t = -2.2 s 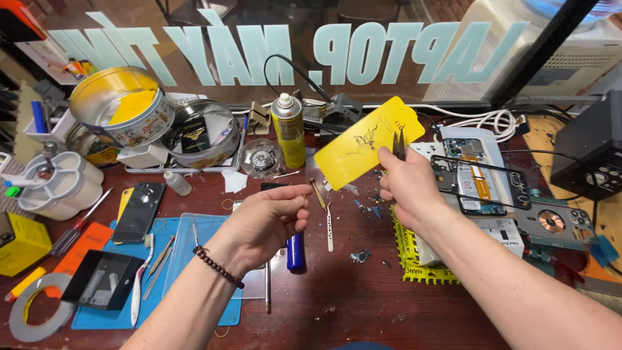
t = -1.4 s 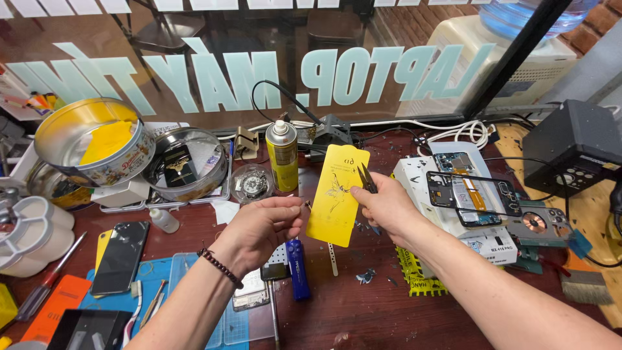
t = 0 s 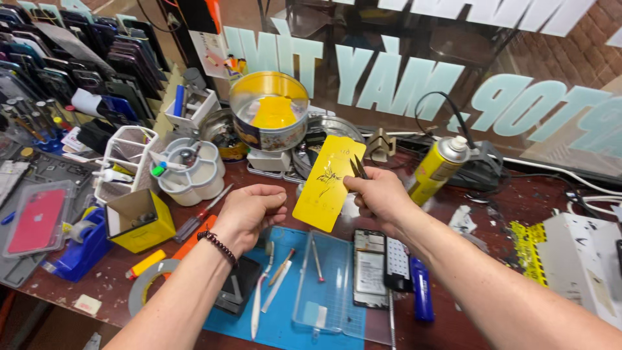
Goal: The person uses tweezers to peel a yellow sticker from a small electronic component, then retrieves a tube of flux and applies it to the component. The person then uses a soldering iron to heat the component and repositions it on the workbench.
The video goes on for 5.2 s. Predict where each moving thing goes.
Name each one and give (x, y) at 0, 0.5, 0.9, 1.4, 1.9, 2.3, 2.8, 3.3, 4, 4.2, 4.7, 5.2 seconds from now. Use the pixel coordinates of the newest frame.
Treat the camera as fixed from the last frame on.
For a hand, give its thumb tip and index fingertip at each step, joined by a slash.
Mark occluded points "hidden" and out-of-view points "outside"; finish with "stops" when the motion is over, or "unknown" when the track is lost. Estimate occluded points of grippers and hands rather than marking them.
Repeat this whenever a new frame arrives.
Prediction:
yellow plastic sheet with printed drawing: (328, 183) (237, 126) (206, 84) (228, 96) (281, 151) (370, 198) (481, 237) (484, 235) (499, 259) (497, 262) (451, 258) (280, 113)
black thread snips: (359, 170) (279, 122) (278, 100) (282, 96) (334, 115) (442, 217) (527, 253) (531, 249) (524, 260) (519, 259) (449, 209) (406, 203)
small yellow strip: hidden hidden hidden hidden hidden hidden hidden hidden hidden (512, 214) (470, 206) (406, 185)
left hand: (283, 196)/(282, 193) (238, 143)/(240, 141) (212, 102)/(213, 100) (231, 117)/(231, 115) (281, 158)/(284, 156) (360, 186)/(361, 183) (443, 215)/(440, 213) (447, 213)/(444, 212) (455, 236)/(453, 236) (451, 239)/(451, 239) (426, 239)/(424, 238) (271, 93)/(271, 88)
right hand: (347, 182)/(347, 184) (267, 130)/(268, 134) (276, 116)/(288, 111) (281, 113)/(285, 103) (315, 126)/(317, 136) (434, 199)/(419, 208) (510, 225)/(504, 236) (522, 223)/(504, 229) (505, 221)/(494, 227) (500, 223)/(482, 227) (459, 206)/(443, 217) (413, 189)/(402, 216)

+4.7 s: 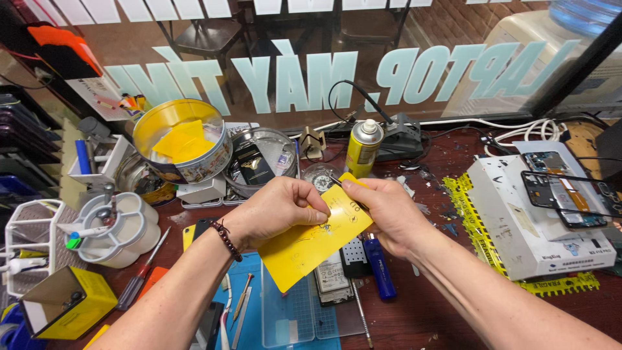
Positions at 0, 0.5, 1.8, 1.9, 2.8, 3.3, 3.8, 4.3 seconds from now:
yellow plastic sheet with printed drawing: (315, 236) (188, 136) hidden hidden hidden hidden hidden (190, 137)
black thread snips: (342, 187) (310, 191) (590, 228) (611, 221) outside outside outside outside
small yellow strip: (351, 180) (300, 175) (604, 220) outside outside outside outside outside
left hand: (326, 220)/(325, 219) (169, 117)/(168, 112) (579, 201)/(575, 197) (589, 192)/(586, 188) outside outside outside (610, 152)/(594, 140)
right hand: (349, 181)/(340, 195) (313, 176)/(310, 203) (601, 213)/(588, 214) outside/(607, 213) outside outside outside (617, 148)/(597, 143)

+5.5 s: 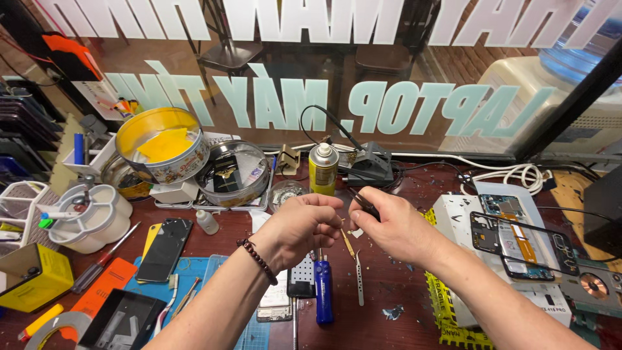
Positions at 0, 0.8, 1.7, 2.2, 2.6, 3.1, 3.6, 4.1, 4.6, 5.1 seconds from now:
black thread snips: (364, 204) (172, 209) (138, 202) (138, 195) (102, 195) outside outside outside outside outside
left hand: (339, 218)/(341, 206) (170, 219)/(179, 213) (142, 213)/(151, 208) (138, 213)/(149, 204) (102, 212)/(116, 200) (6, 206)/(25, 198) outside outside outside outside
right hand: (354, 215)/(356, 212) (164, 220)/(165, 208) (128, 212)/(132, 202) (130, 208)/(132, 193) (94, 208)/(96, 194) outside outside outside outside outside

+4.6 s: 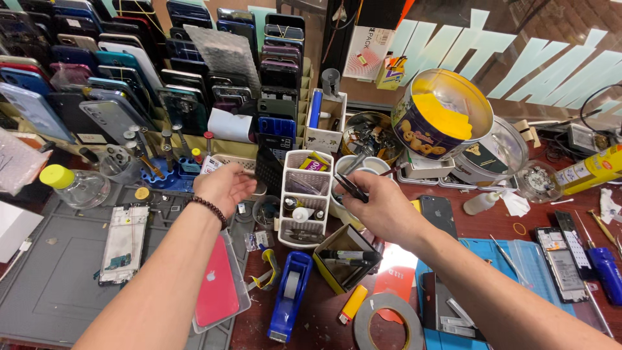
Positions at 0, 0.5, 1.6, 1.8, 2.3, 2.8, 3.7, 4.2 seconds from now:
black thread snips: (352, 188) (331, 187) (311, 174) (318, 171) (422, 180) (436, 210) (467, 190) (489, 201)
small white tube with nozzle: hidden hidden hidden hidden hidden hidden (426, 221) (498, 212)
left hand: (239, 166)/(241, 170) (241, 190)/(234, 188) (228, 177)/(211, 160) (284, 179)/(288, 180) (279, 199)/(275, 192) (358, 224)/(355, 221) (406, 212)/(400, 211) (517, 226)/(500, 210)
right hand: (341, 197)/(337, 191) (316, 194)/(316, 191) (301, 186)/(302, 177) (305, 183)/(304, 171) (411, 195)/(405, 185) (425, 223)/(419, 216) (451, 201)/(446, 192) (463, 209)/(457, 199)

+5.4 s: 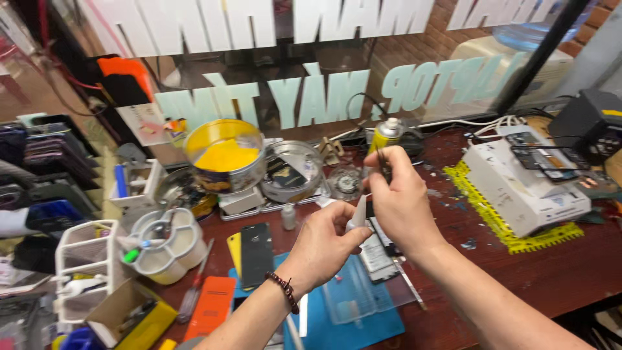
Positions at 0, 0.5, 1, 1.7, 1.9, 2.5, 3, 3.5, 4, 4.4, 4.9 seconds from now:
black thread snips: (384, 167) (572, 171) (578, 126) outside outside outside outside outside outside stops
small white tube with nozzle: (357, 218) (549, 216) (557, 169) (573, 132) (571, 132) (585, 143) (601, 139) outside outside (597, 139) (606, 143)
black hot air station: (593, 124) (593, 124) (593, 124) (593, 124) (593, 124) (593, 124) (593, 124) (593, 124) (593, 124) (612, 128) outside
left hand: (369, 228)/(363, 220) (568, 228)/(565, 218) (566, 168)/(572, 175) (578, 122)/(581, 130) (579, 121)/(580, 125) (590, 133)/(590, 135) (617, 131)/(615, 139) outside outside (609, 128)/(604, 134) (620, 132)/(616, 138)
right hand: (375, 172)/(373, 163) (562, 169)/(563, 160) (568, 129)/(569, 123) (601, 105)/(605, 97) outside outside outside outside outside outside outside

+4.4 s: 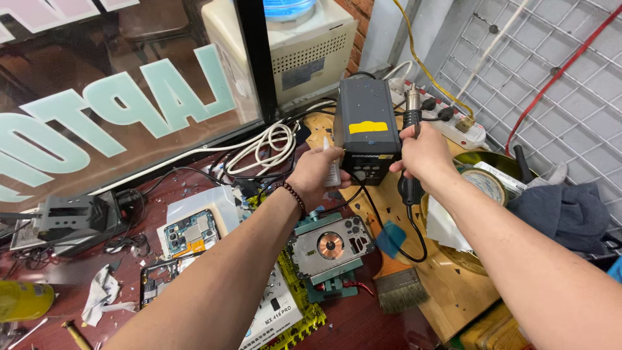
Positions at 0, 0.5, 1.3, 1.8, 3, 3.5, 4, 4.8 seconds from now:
black thread snips: (416, 129) (413, 134) (392, 151) (389, 128) (383, 114) (390, 94) (392, 101) (404, 104)
small yellow strip: (367, 127) (367, 127) (367, 159) (374, 153) stops
small white tube with nozzle: (331, 165) (339, 171) (351, 182) (341, 168) (352, 161) (353, 138) (362, 155) (383, 138)
black hot air station: (366, 131) (369, 136) (370, 156) stops
left hand: (339, 149)/(343, 152) (351, 155)/(355, 159) (362, 164)/(365, 172) (353, 155)/(356, 154) (361, 129)/(371, 146) (357, 114)/(368, 132) (370, 128)/(382, 124) (380, 118)/(388, 109)
right hand: (411, 144)/(403, 136) (406, 142)/(402, 153) (378, 166)/(378, 157) (374, 142)/(376, 137) (370, 116)/(351, 132) (372, 94)/(351, 111) (375, 99)/(359, 118) (387, 98)/(369, 117)

